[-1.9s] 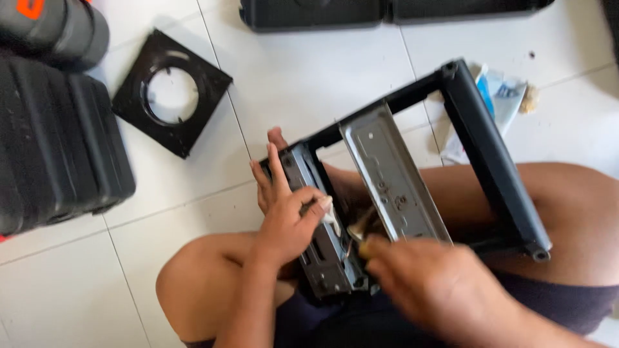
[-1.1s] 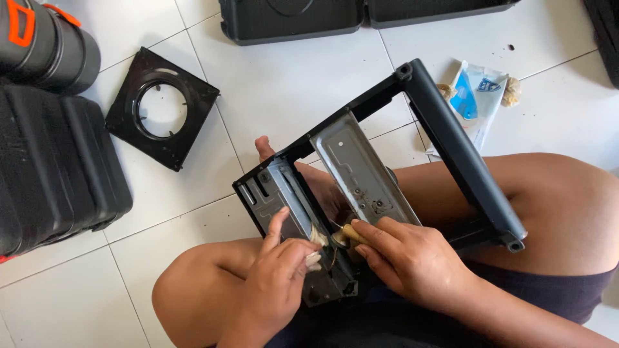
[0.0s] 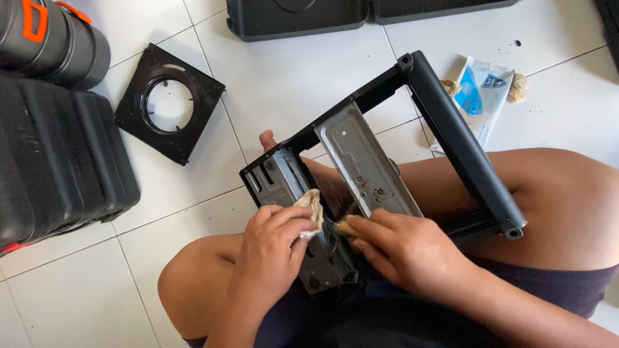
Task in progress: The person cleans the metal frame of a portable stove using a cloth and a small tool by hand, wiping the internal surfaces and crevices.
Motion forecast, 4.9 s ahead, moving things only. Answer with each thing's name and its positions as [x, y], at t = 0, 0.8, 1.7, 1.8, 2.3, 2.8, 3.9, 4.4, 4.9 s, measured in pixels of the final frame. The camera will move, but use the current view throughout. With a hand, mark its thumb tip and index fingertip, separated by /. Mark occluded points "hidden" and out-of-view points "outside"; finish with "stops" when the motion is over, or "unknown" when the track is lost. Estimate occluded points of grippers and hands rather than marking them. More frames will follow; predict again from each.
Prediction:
soiled white cleaning cloth: [309, 211] [316, 234] [315, 219] [317, 218] [310, 212] [310, 210] [312, 218] stops
small wooden-handled pick tool: [346, 227] [337, 244] [339, 227] [341, 229] hidden hidden [338, 232] [330, 235] [331, 233]
left hand: [308, 234]/[317, 228] [315, 242]/[316, 228] [311, 225]/[314, 212] [313, 225]/[314, 212] [309, 217]/[309, 201] [308, 216]/[304, 219] [305, 222]/[302, 224] [313, 223]/[307, 223] [306, 220]/[305, 223]
right hand: [357, 245]/[349, 220] [344, 265]/[337, 245] [349, 241]/[340, 223] [350, 246]/[340, 226] [346, 237]/[338, 236] [340, 252]/[333, 251] [350, 250]/[340, 226] [339, 251]/[330, 229] [342, 259]/[335, 255]

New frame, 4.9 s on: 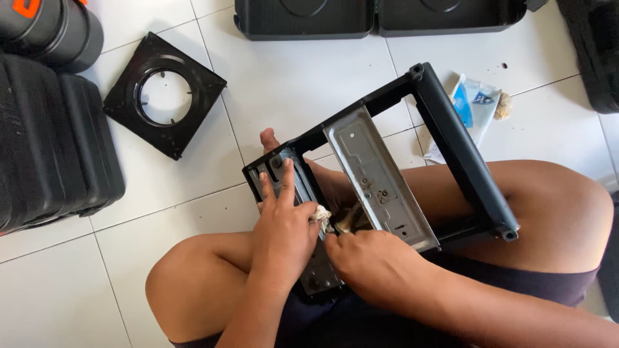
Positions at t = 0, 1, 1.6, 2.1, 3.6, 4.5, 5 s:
soiled white cleaning cloth: [320, 216] [319, 214] [317, 210] [317, 212] [320, 210] [321, 237] [321, 236]
small wooden-handled pick tool: [339, 235] [344, 232] [330, 227] hidden [384, 208] [360, 236] [351, 232]
left hand: [313, 221]/[311, 224] [309, 218]/[313, 210] [312, 217]/[310, 210] [312, 221]/[314, 211] [316, 215]/[326, 205] [315, 250]/[327, 240] [315, 245]/[330, 210]
right hand: [348, 260]/[341, 257] [354, 248]/[346, 229] [343, 242]/[343, 232] [337, 245]/[332, 242] [396, 226]/[388, 196] [373, 254]/[363, 229] [364, 253]/[353, 228]

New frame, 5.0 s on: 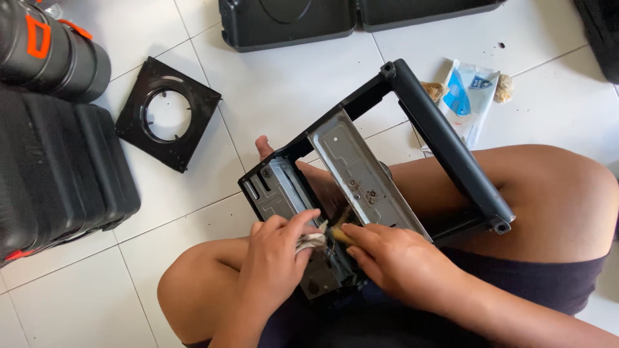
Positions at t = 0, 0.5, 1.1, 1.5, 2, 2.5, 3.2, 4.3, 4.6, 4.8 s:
soiled white cleaning cloth: [311, 240] [314, 252] [312, 263] [282, 230] [322, 220] [326, 212] [306, 216] [320, 238] [316, 238] [316, 232]
small wooden-handled pick tool: [339, 235] [336, 232] [333, 236] [355, 215] [339, 238] [328, 238] [350, 226] [339, 236] [339, 246] [343, 232]
left hand: [307, 249]/[318, 213] [323, 263]/[315, 214] [308, 275]/[295, 250] [279, 226]/[280, 226] [310, 232]/[316, 223] [321, 228]/[318, 223] [299, 212]/[298, 219] [310, 253]/[319, 243] [309, 246]/[318, 233] [305, 242]/[317, 235]
right hand: [353, 255]/[342, 230] [351, 249]/[337, 228] [344, 250]/[332, 234] [372, 230]/[356, 204] [353, 257]/[341, 238] [347, 258]/[330, 239] [363, 239]/[350, 220] [351, 255]/[339, 232] [356, 270]/[338, 245] [356, 249]/[347, 230]

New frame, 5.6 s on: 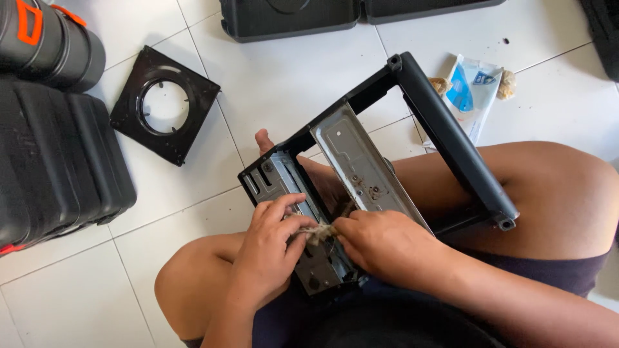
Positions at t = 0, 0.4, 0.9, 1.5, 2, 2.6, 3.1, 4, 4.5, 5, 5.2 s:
black metal portable stove frame: [370, 179] [371, 178] [369, 178] [368, 178] [370, 176] [372, 178] [375, 179] [313, 146] [306, 150] [310, 155] [309, 147]
soiled white cleaning cloth: [317, 234] [315, 231] [319, 230] [321, 240] [320, 240] [316, 236] [270, 200] [240, 193] [243, 194] [203, 196] [192, 205]
small wooden-handled pick tool: [333, 230] [335, 231] [338, 234] [338, 242] [339, 242] [397, 226] [464, 209] hidden hidden [369, 207] [374, 207]
left hand: [302, 234]/[314, 229] [311, 233]/[319, 224] [318, 228]/[319, 223] [314, 235]/[318, 236] [313, 232]/[318, 237] [307, 227]/[312, 232] [260, 206]/[263, 192] [263, 177]/[230, 193] [262, 184]/[234, 197] [221, 159]/[222, 186] [210, 162]/[213, 180]
right hand: [341, 241]/[347, 239] [344, 242]/[333, 229] [347, 257]/[338, 243] [344, 254]/[340, 244] [345, 248]/[346, 242] [334, 226]/[338, 230] [443, 215]/[428, 229] [373, 256]/[378, 247] [334, 218]/[355, 228] [342, 215]/[367, 219] [349, 221]/[373, 218]

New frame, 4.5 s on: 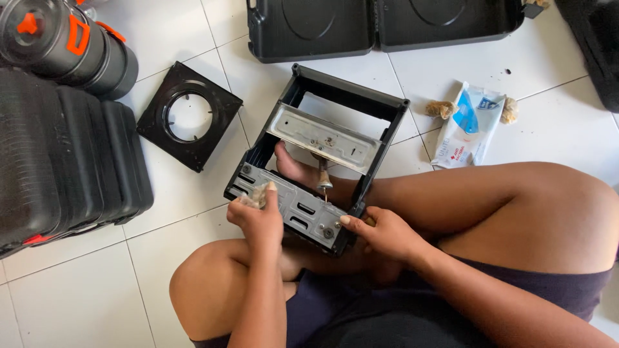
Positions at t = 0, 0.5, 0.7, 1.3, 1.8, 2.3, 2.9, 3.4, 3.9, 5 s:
black metal portable stove frame: [317, 157] [321, 160] [320, 153] [316, 164] [369, 166] [329, 169] [257, 208] [269, 232] [274, 233] [275, 228]
soiled white cleaning cloth: [254, 197] [219, 196] [209, 203] [213, 224] [218, 245] [235, 231] [253, 322] [239, 293] [307, 204] [315, 208]
small wooden-handled pick tool: hidden [373, 214] [377, 214] [409, 231] [421, 176] [434, 116] hidden hidden [374, 183] [319, 199]
left hand: [273, 189]/[245, 201] [239, 162]/[235, 189] [230, 163]/[229, 183] [170, 241]/[199, 208] [230, 227]/[231, 234] [247, 224]/[252, 215] [281, 292]/[280, 269] [245, 332]/[255, 249] [300, 213]/[305, 204] [307, 199]/[309, 201]
right hand: [339, 222]/[358, 234] [347, 220]/[370, 225] [353, 226]/[376, 225] [404, 255]/[381, 227] [437, 187]/[429, 162] [400, 133]/[384, 111] [241, 153]/[251, 142] [247, 182]/[251, 165] [359, 146]/[348, 168] [324, 203]/[325, 201]

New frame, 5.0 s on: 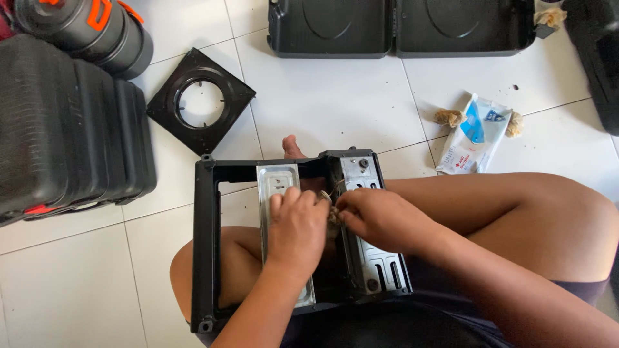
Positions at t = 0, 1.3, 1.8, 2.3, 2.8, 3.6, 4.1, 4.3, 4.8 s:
soiled white cleaning cloth: [331, 217] [338, 233] hidden hidden hidden [343, 264] [342, 219] [342, 217] [333, 216]
small wooden-handled pick tool: [336, 210] [342, 225] hidden hidden hidden [374, 246] [369, 223] [359, 227] hidden
left hand: [324, 208]/[326, 211] [330, 225]/[329, 223] [332, 225]/[327, 215] [335, 229]/[328, 222] [330, 247]/[331, 243] [346, 259]/[331, 268] [331, 222]/[334, 228] [323, 224]/[332, 223] [334, 242]/[340, 232]
right hand: [342, 214]/[341, 212] [345, 223]/[347, 222] [341, 227]/[352, 228] [341, 235]/[354, 234] [340, 250]/[354, 255] [377, 237]/[366, 251] [381, 234]/[366, 216] [370, 242]/[355, 225] [354, 218]/[351, 218]

